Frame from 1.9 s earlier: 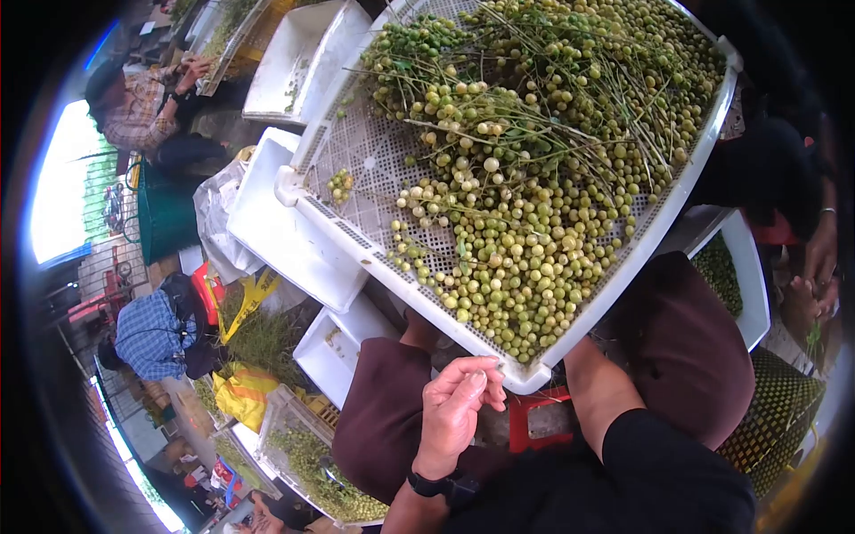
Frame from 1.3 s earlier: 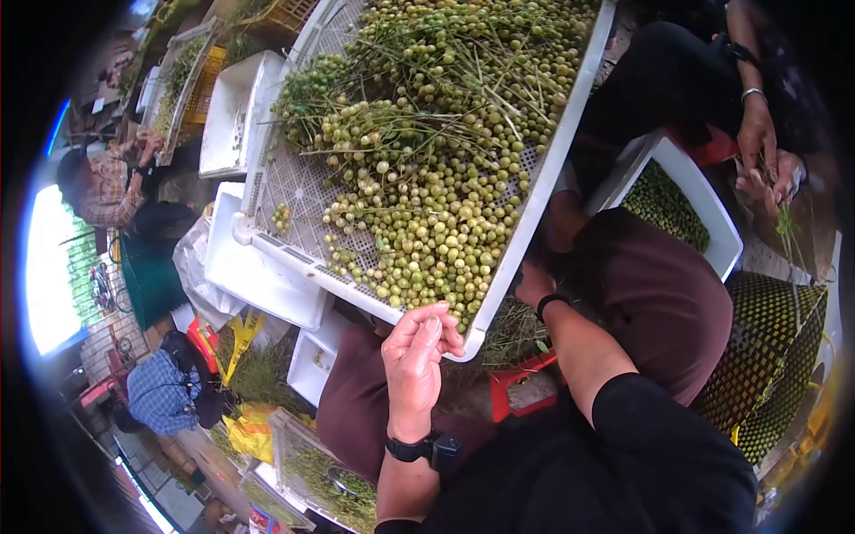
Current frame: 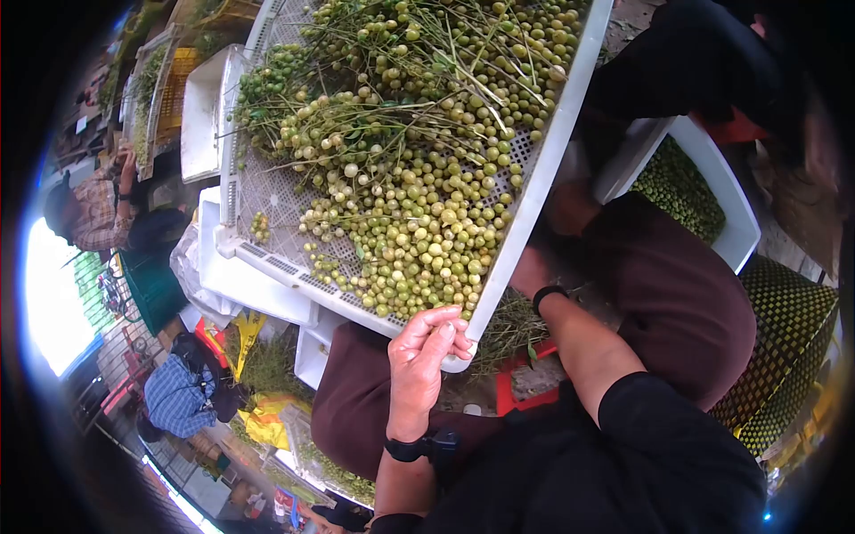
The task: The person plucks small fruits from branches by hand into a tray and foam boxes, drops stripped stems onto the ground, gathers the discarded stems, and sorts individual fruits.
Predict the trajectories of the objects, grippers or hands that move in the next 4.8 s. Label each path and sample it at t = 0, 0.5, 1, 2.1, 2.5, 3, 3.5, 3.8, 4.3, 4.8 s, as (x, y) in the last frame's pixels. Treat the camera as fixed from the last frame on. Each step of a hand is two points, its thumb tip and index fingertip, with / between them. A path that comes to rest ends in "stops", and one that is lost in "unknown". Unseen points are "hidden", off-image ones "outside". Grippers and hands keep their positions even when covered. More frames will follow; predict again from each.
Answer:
small green fruit: hidden hidden hidden hidden hidden hidden (483, 429) (464, 451) hidden hidden
left hand: (448, 327)/(457, 311) (447, 330)/(458, 315) (432, 339)/(442, 323) (381, 370)/(398, 350) (345, 365)/(386, 334) (344, 383)/(376, 351) (431, 432)/(438, 411) (458, 452)/(464, 448) (426, 438)/(430, 436) (347, 438)/(342, 419)
right hand: (503, 264)/(503, 261) (508, 282)/(508, 281) (507, 277)/(506, 277) (501, 268)/(506, 268) (508, 266)/(510, 271) (511, 288)/(514, 296) (489, 434)/(484, 424) (473, 458)/(476, 450) (648, 495)/(646, 484) (537, 468)/(534, 458)

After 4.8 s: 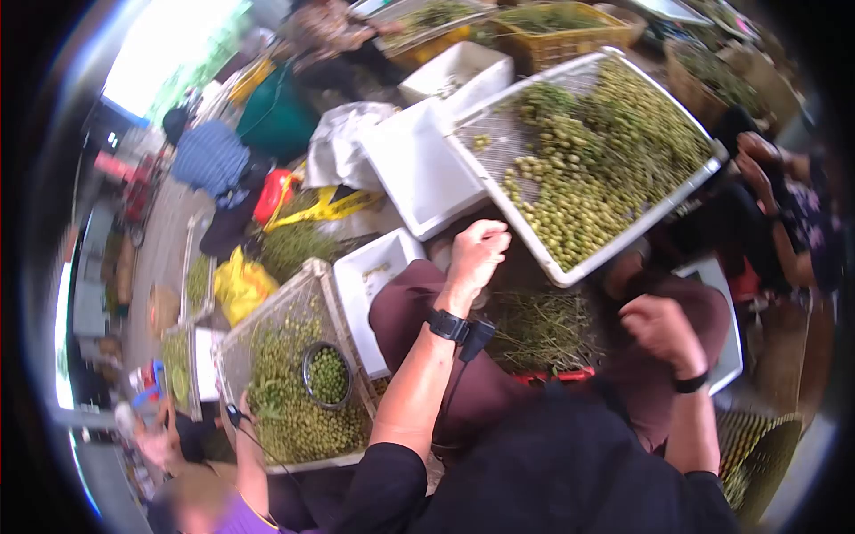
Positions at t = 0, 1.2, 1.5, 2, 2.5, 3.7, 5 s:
left hand: (504, 235)/(504, 227) (453, 209)/(455, 201) (458, 210)/(461, 202) (463, 212)/(465, 203) (511, 212)/(510, 211) (518, 221)/(519, 217) (534, 213)/(530, 203)
right hand: (633, 318)/(628, 316) (574, 306)/(575, 306) (568, 293)/(569, 293) (569, 293)/(570, 293) (541, 307)/(536, 313) (586, 321)/(586, 320) (593, 338)/(593, 342)

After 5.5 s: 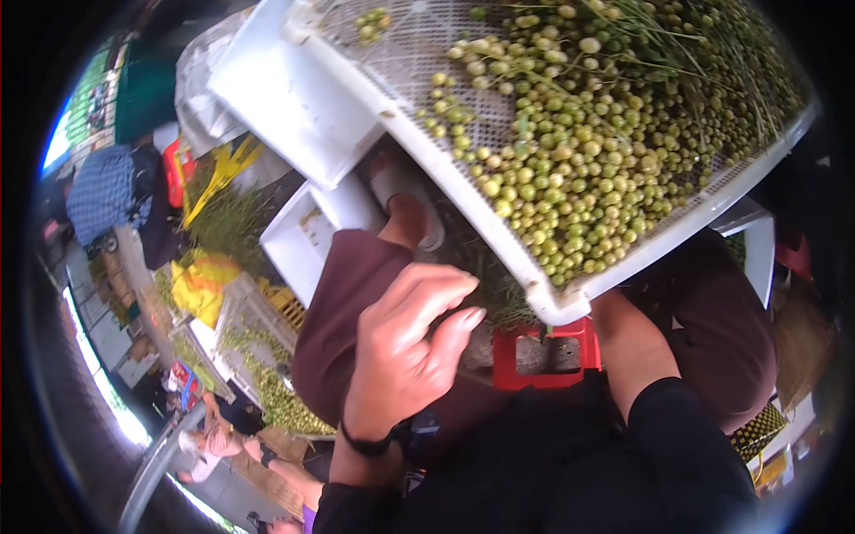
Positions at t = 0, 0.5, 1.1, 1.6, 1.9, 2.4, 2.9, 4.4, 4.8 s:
pile of stripped green stems: (505, 296) (524, 318) (466, 372) (524, 312) (515, 320) (484, 292) stops
left hand: (469, 310)/(470, 287) (471, 340)/(466, 330) (440, 346)/(430, 331) (435, 334)/(423, 317) (447, 344)/(436, 325) (441, 338)/(429, 317) (436, 330)/(424, 304) (424, 340)/(412, 310) (422, 341)/(410, 313)
right hand: (567, 257)/(570, 250) (533, 331)/(526, 301) (543, 255)/(543, 237) (502, 307)/(508, 296) (493, 311)/(498, 306) (550, 224)/(554, 225) (553, 253)/(560, 251) (565, 239)/(568, 238) (506, 241)/(505, 237)

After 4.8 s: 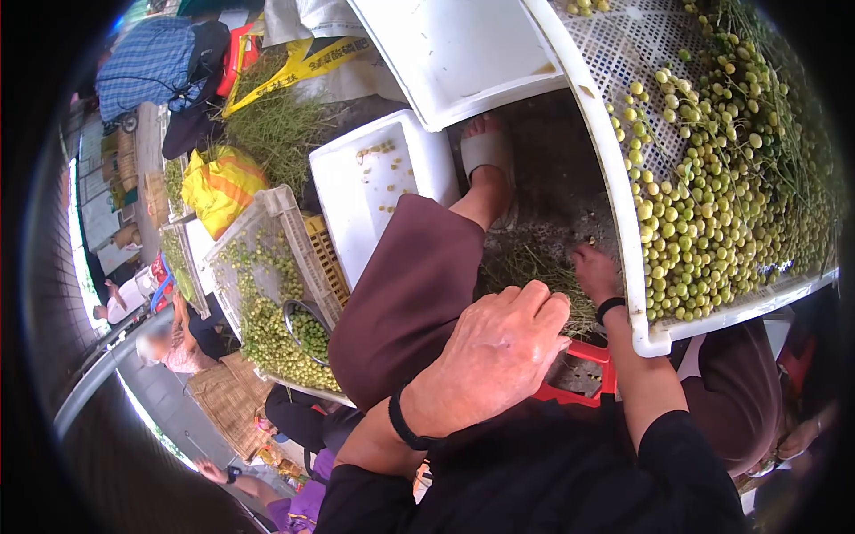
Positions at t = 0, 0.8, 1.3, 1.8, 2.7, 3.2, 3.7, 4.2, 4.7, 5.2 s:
pile of stripped green stems: (541, 274) (549, 320) (544, 315) (541, 305) (545, 315) (542, 311) (540, 307) (545, 302) (573, 333) (582, 348)
left hand: (556, 343)/(563, 310) (550, 344)/(554, 321) (558, 358)/(554, 337) (561, 353)/(558, 331) (560, 358)/(553, 341) (565, 357)/(557, 339) (570, 354)/(564, 330) (574, 350)/(570, 326) (560, 347)/(555, 330) (584, 418)/(592, 376)
right hand: (580, 254)/(579, 250) (563, 319)/(560, 317) (592, 277)/(596, 277) (583, 274)/(589, 265) (590, 264)/(592, 262) (596, 287)/(593, 286) (597, 308)/(601, 306) (599, 301)/(603, 303) (594, 320)/(594, 317) (683, 450)/(663, 446)

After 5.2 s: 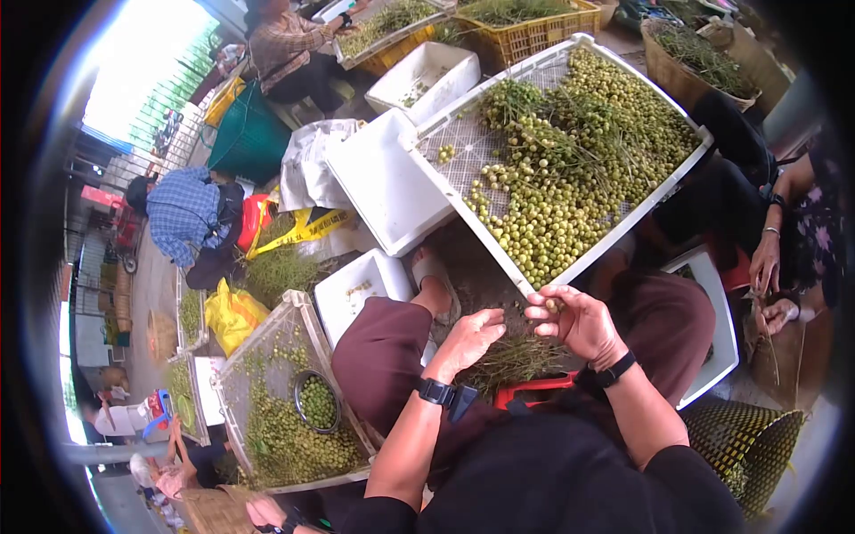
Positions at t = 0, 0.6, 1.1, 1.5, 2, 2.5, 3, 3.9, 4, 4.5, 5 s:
small yellow-green fruit: (552, 306) (546, 282) hidden hidden hidden hidden hidden hidden hidden hidden hidden
thin branch with pale fruits: hidden hidden hidden hidden hidden hidden hidden (586, 156) (591, 161) (593, 207) (593, 224)
left hand: (503, 329)/(501, 313) (545, 304)/(547, 296) (578, 293)/(572, 280) (562, 267)/(561, 252) (541, 244)/(545, 241) (465, 230)/(484, 231) (489, 208)/(513, 202) (516, 244)/(523, 239) (514, 240)/(522, 236) (532, 240)/(529, 217) (560, 240)/(561, 240)
right hand: (567, 291)/(546, 292) (551, 281)/(541, 266) (590, 240)/(584, 222) (730, 319)/(727, 314) (742, 355)/(735, 357) (750, 374)/(742, 371) (737, 296)/(730, 295) (598, 179)/(599, 173) (602, 184)/(603, 185) (612, 217)/(611, 224) (616, 215)/(607, 232)

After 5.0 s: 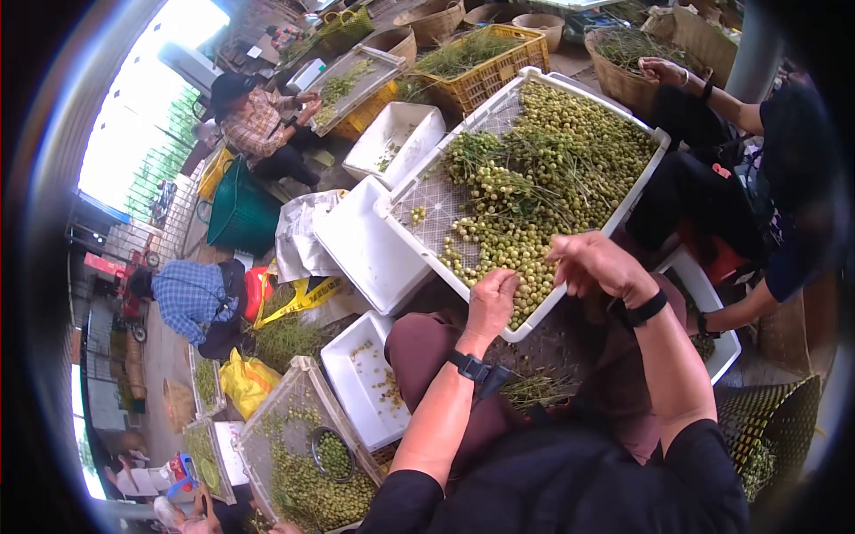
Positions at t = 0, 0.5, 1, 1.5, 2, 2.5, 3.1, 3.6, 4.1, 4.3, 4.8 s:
thin branch with pale fruits: (538, 262) (496, 282) (496, 278) (497, 280) (499, 273) (501, 277) (499, 274) (496, 272) (482, 271) stops
left hand: (519, 280)/(520, 279) (488, 265)/(495, 269) (492, 269)/(497, 273) (490, 270)/(495, 273) (495, 267)/(498, 267) (496, 264)/(498, 263) (493, 262)/(495, 262) (483, 259)/(487, 257) (465, 258)/(472, 253) stops
right hand: (556, 250)/(555, 266) (546, 233)/(522, 242) (500, 276)/(499, 274) (499, 276)/(500, 275) (506, 271)/(504, 265) (531, 244)/(531, 232) (514, 269)/(514, 270) (532, 251)/(516, 250) (531, 249)/(524, 259) (523, 251)/(504, 271) (522, 253)/(517, 258)

